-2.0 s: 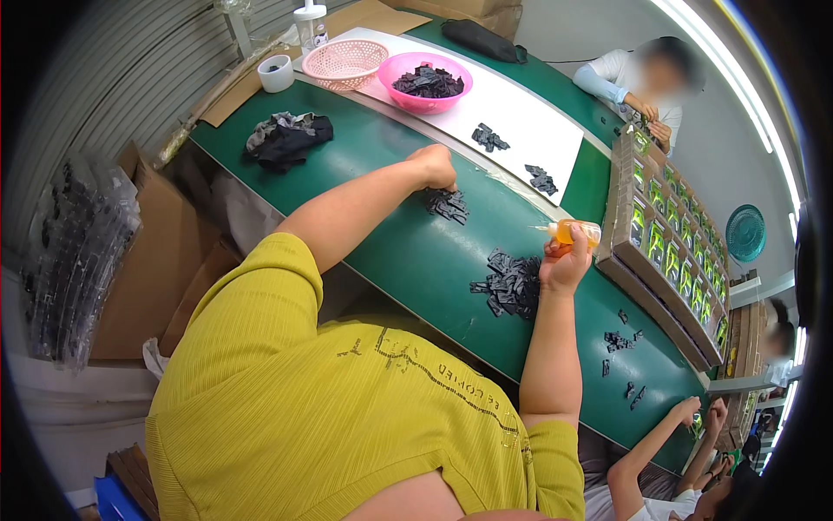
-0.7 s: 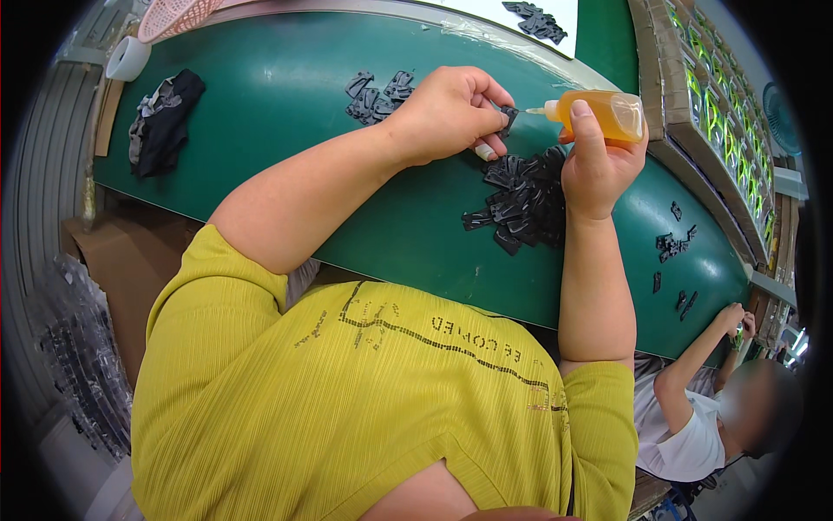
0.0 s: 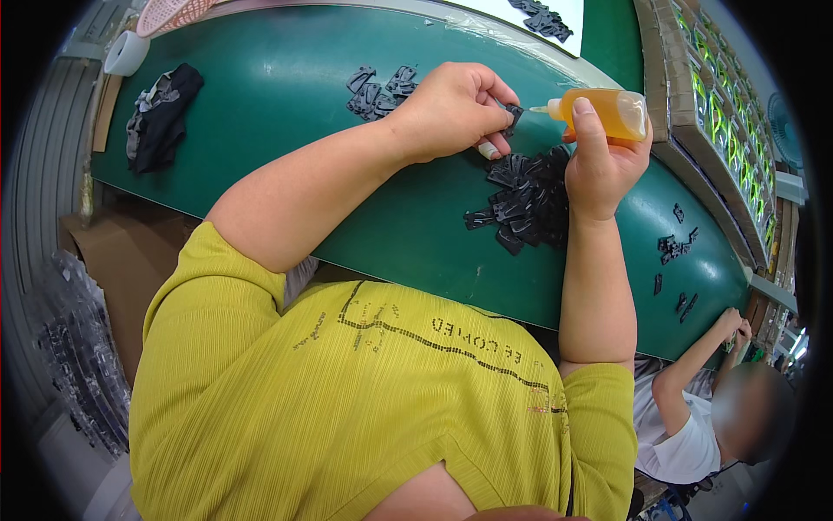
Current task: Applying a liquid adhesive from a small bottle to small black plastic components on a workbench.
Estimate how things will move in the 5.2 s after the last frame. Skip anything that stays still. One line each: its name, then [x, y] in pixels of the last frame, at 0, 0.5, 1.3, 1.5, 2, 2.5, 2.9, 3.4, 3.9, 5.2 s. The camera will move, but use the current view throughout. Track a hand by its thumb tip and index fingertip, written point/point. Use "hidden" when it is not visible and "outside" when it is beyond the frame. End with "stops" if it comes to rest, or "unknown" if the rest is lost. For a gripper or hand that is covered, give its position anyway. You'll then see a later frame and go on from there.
small bottle of amber glue: [601, 113] [607, 122] [588, 117] [602, 117] [622, 118] [615, 108] [623, 108] [633, 108] [654, 116] [659, 155]
small black plastic piece: [513, 115] [511, 118] [510, 118] [512, 116] [518, 103] outside outside stops
left hand: [510, 117]/[512, 107] [512, 115]/[514, 105] [513, 115]/[513, 107] [513, 113]/[513, 103] [515, 101]/[516, 91] outside [348, 58]/[322, 33] [415, 121]/[394, 52] [405, 81]/[396, 54] [434, 77]/[426, 59]
right hand: [582, 102]/[605, 94] [592, 114]/[605, 100] [568, 111]/[586, 93] [584, 110]/[600, 95] [626, 111]/[621, 103] [620, 101]/[618, 95] [624, 96]/[620, 91] [635, 96]/[632, 90] [656, 102]/[654, 99] [671, 146]/[661, 134]

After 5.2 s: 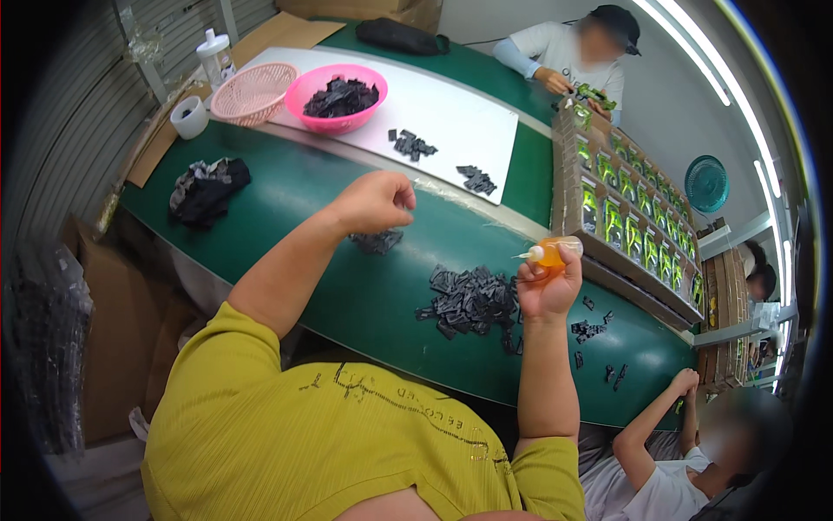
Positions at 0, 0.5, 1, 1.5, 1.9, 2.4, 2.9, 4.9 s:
small bottle of amber glue: [554, 255] [558, 266] [554, 266] [551, 268] [541, 262] [521, 260] [519, 258] [539, 264]
small black plastic piece: hidden hidden [394, 218] [421, 210] [458, 249] [461, 261] [460, 261] [434, 170]
left hand: [406, 218]/[403, 205] [388, 212]/[371, 201] [392, 225]/[377, 211] [416, 222]/[404, 215] [458, 251]/[464, 242] [459, 260]/[461, 254] [459, 261]/[461, 255] [434, 173]/[430, 166]
right hand: [562, 246]/[555, 241] [572, 261]/[562, 256] [566, 261]/[558, 256] [560, 262]/[553, 257] [545, 260]/[539, 252] [510, 253]/[524, 246] [507, 253]/[523, 246] [538, 259]/[539, 251]

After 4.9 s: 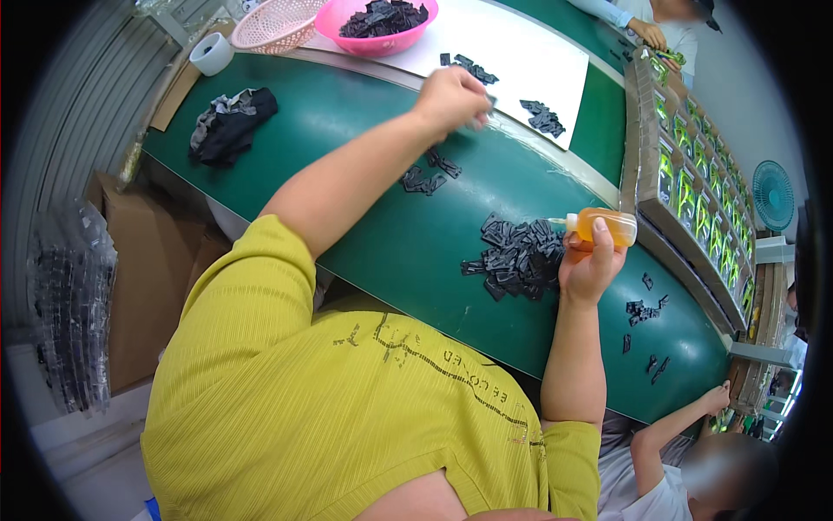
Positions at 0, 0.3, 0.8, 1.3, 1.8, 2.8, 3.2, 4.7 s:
small bottle of amber glue: [604, 227] [606, 222] [601, 224] [604, 220] [580, 213] [570, 219] [566, 216] [603, 224]
small black plastic piece: [489, 102] [470, 66] hidden hidden hidden hidden hidden hidden
small black plastic piece: hidden hidden [452, 169] [512, 197] [512, 207] [511, 210] [511, 211] hidden
left hand: [489, 105]/[484, 97] [463, 81]/[460, 75] [449, 167]/[449, 153] [514, 196]/[518, 189] [512, 205]/[516, 199] [513, 203]/[516, 199] [515, 204]/[516, 199] [492, 173]/[487, 159]
right hand: [604, 221]/[604, 211] [603, 216]/[604, 206] [596, 219]/[599, 208] [597, 214]/[602, 206] [567, 204]/[585, 198] [557, 214]/[574, 199] [552, 211]/[571, 198] [599, 217]/[601, 209]

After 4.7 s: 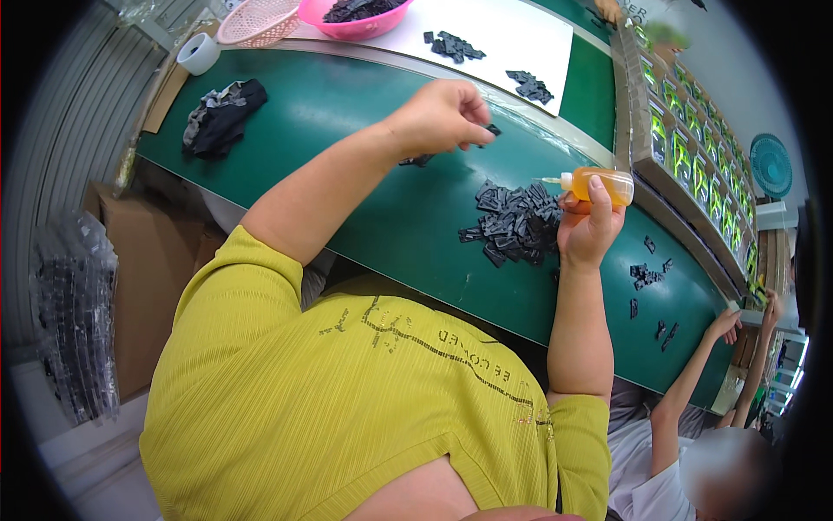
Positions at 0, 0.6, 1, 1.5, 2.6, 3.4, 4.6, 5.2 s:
small bottle of amber glue: [600, 186] [580, 176] [578, 175] [588, 181] [589, 175] [595, 179] [582, 180] [586, 180]
small black plastic piece: [491, 132] [510, 176] [509, 176] [509, 175] [508, 172] hidden hidden hidden
left hand: [484, 143]/[478, 130] [510, 174]/[512, 168] [511, 174]/[513, 169] [510, 173]/[512, 167] [508, 171]/[511, 166] [448, 133]/[431, 117] [513, 188]/[512, 176] [512, 188]/[514, 176]
right hand: [595, 179]/[596, 172] [564, 168]/[585, 160] [564, 167]/[583, 160] [576, 174]/[587, 164] [576, 171]/[588, 162] [588, 172]/[592, 166] [568, 174]/[586, 164] [570, 173]/[586, 163]

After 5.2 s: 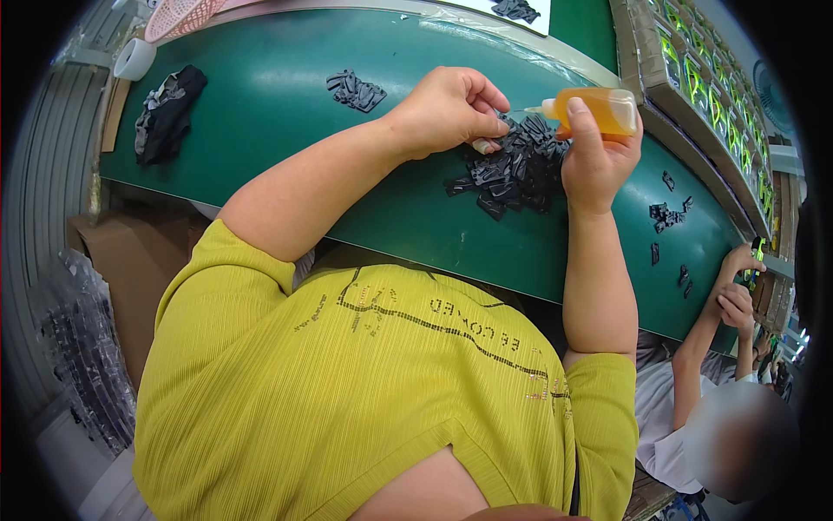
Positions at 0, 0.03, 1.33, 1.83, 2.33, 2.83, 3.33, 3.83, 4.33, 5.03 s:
small bottle of amber glue: [594, 111] [596, 111] [628, 122] [634, 121] [685, 142] [671, 280] [664, 323] [661, 327] stops
small black plastic piece: [502, 121] [502, 121] [498, 109] outside outside stops
left hand: [503, 125]/[503, 110] [503, 125]/[503, 110] [501, 106]/[499, 94] outside [515, 84]/[514, 38] [544, 218]/[588, 156] [625, 214]/[633, 191] [653, 218]/[676, 182] [684, 265]/[698, 263] [632, 193]/[641, 189]
right hand: [573, 103]/[591, 91] [577, 103]/[594, 92] [627, 116]/[626, 107] [635, 111]/[633, 106] [692, 138]/[689, 131] [676, 283]/[675, 270] [670, 330]/[669, 320] [664, 331]/[664, 318] [663, 333]/[662, 317] [670, 335]/[668, 323]

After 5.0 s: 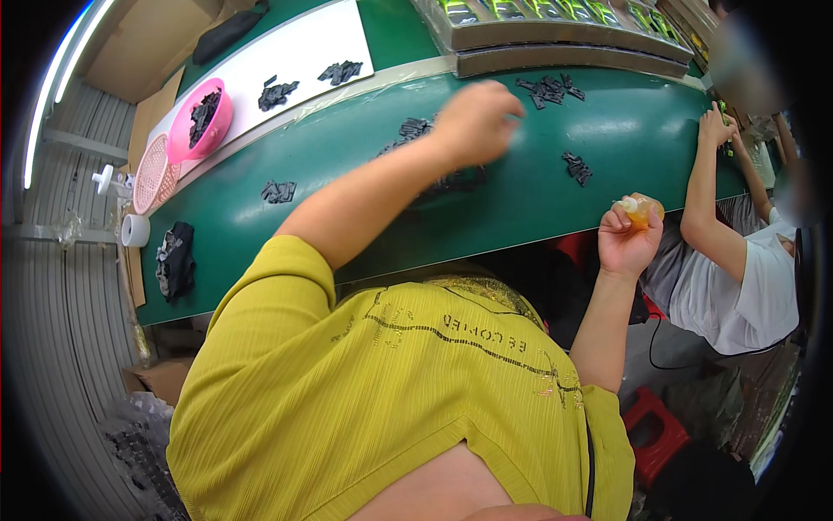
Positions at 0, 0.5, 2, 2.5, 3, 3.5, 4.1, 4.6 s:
small bottle of amber glue: [642, 211] [624, 188] [529, 104] [538, 105] [529, 111] [520, 110] [680, 220] [670, 251]
small black plastic piece: hidden [446, 96] hidden [476, 127] [474, 125] [478, 123] [484, 121] [556, 152]
left hand: [509, 124]/[515, 116] [448, 97]/[443, 98] unknown
right hand: [651, 208]/[642, 199] [640, 182]/[635, 175] [515, 99]/[529, 94] [522, 102]/[535, 96] [515, 109]/[529, 98] [507, 111]/[520, 99] [684, 218]/[681, 207] [676, 253]/[673, 240]

